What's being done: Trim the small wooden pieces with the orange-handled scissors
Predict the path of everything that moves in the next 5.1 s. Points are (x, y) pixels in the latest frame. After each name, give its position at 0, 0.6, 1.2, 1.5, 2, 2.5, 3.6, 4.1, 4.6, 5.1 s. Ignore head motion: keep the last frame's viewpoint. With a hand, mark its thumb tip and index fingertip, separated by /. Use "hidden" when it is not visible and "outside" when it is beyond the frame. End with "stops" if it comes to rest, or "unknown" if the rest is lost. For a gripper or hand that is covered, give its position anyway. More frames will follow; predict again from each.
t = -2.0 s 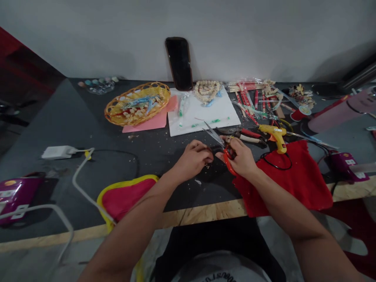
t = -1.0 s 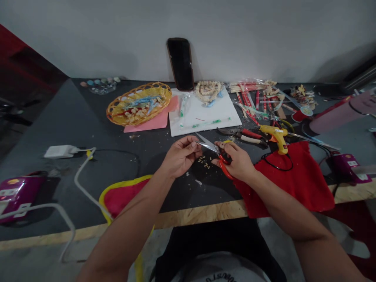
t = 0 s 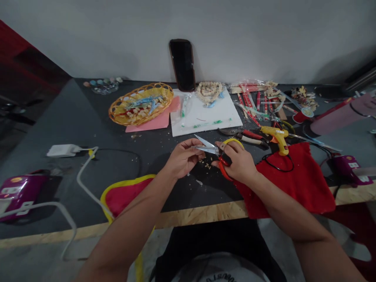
orange and yellow handled scissors: (219, 153) (218, 154) (218, 153) (218, 154) (227, 145) (228, 144) (225, 148) (224, 149) (219, 152) (219, 152)
left hand: (205, 151)/(201, 147) (205, 151)/(200, 149) (206, 150)/(201, 149) (208, 153)/(202, 151) (205, 148)/(203, 150) (197, 153)/(201, 154) (197, 156)/(206, 158) (203, 158)/(208, 158) (204, 147)/(197, 147) (207, 150)/(203, 150)
right hand: (212, 163)/(215, 143) (213, 163)/(214, 145) (212, 162)/(214, 145) (213, 163)/(214, 145) (219, 154)/(223, 140) (220, 153)/(223, 141) (217, 156)/(220, 143) (217, 156)/(219, 143) (214, 160)/(214, 144) (214, 160)/(216, 142)

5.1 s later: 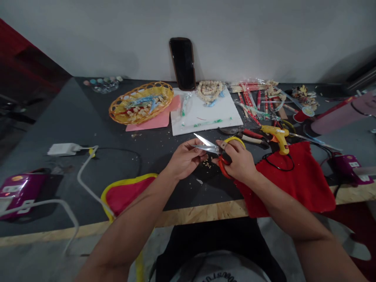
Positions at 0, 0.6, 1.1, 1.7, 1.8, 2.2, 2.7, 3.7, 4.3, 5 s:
orange and yellow handled scissors: (219, 151) (219, 152) (219, 153) (225, 148) (229, 142) (228, 144) (226, 147) (220, 151) (220, 150) (218, 154)
left hand: (207, 149)/(203, 149) (208, 152)/(204, 150) (207, 152)/(203, 151) (205, 149)/(203, 149) (203, 152)/(203, 152) (203, 160)/(209, 160) (204, 163)/(210, 167) (201, 143)/(198, 141) (206, 149)/(202, 149) (206, 152)/(202, 150)
right hand: (214, 159)/(216, 141) (212, 162)/(215, 143) (213, 163)/(214, 145) (217, 155)/(221, 141) (222, 150)/(225, 137) (220, 152)/(223, 140) (218, 154)/(221, 142) (214, 159)/(216, 143) (215, 157)/(217, 141) (214, 160)/(214, 146)

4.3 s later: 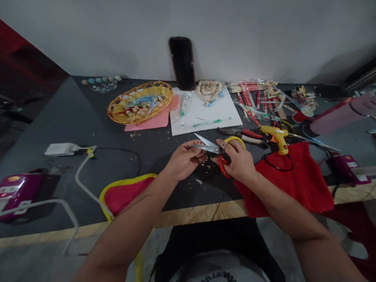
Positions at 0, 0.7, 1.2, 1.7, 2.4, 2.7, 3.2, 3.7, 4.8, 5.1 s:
orange and yellow handled scissors: (219, 150) (217, 154) (229, 143) (229, 142) (227, 143) (222, 148) (220, 151) (218, 152) (218, 154) (218, 155)
small wooden piece: hidden hidden hidden hidden hidden (201, 143) (204, 151) (205, 153) (205, 156) (205, 157)
left hand: (205, 149)/(202, 149) (205, 152)/(202, 150) (204, 147)/(201, 148) (194, 153)/(203, 152) (198, 148)/(199, 148) (203, 145)/(201, 142) (208, 152)/(205, 147) (207, 151)/(207, 153) (207, 155)/(208, 157) (208, 156)/(208, 158)
right hand: (214, 158)/(216, 141) (213, 160)/(214, 146) (220, 150)/(225, 137) (221, 149)/(225, 138) (220, 151)/(223, 139) (216, 158)/(218, 141) (214, 161)/(215, 144) (212, 164)/(215, 144) (211, 168)/(213, 146) (211, 168)/(213, 148)

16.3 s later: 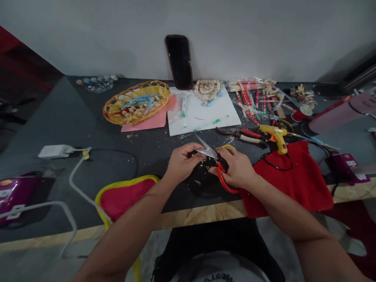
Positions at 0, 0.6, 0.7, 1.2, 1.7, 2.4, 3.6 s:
left hand: (206, 154)/(205, 153) (205, 156)/(206, 158) (205, 155)/(206, 157) (208, 155)/(207, 154) (206, 157)/(205, 160) (207, 155)/(207, 155) (206, 157)/(207, 161)
right hand: (210, 168)/(213, 151) (208, 171)/(213, 150) (209, 170)/(212, 150) (210, 169)/(213, 152) (207, 175)/(213, 151) (211, 169)/(213, 151) (210, 170)/(212, 152)

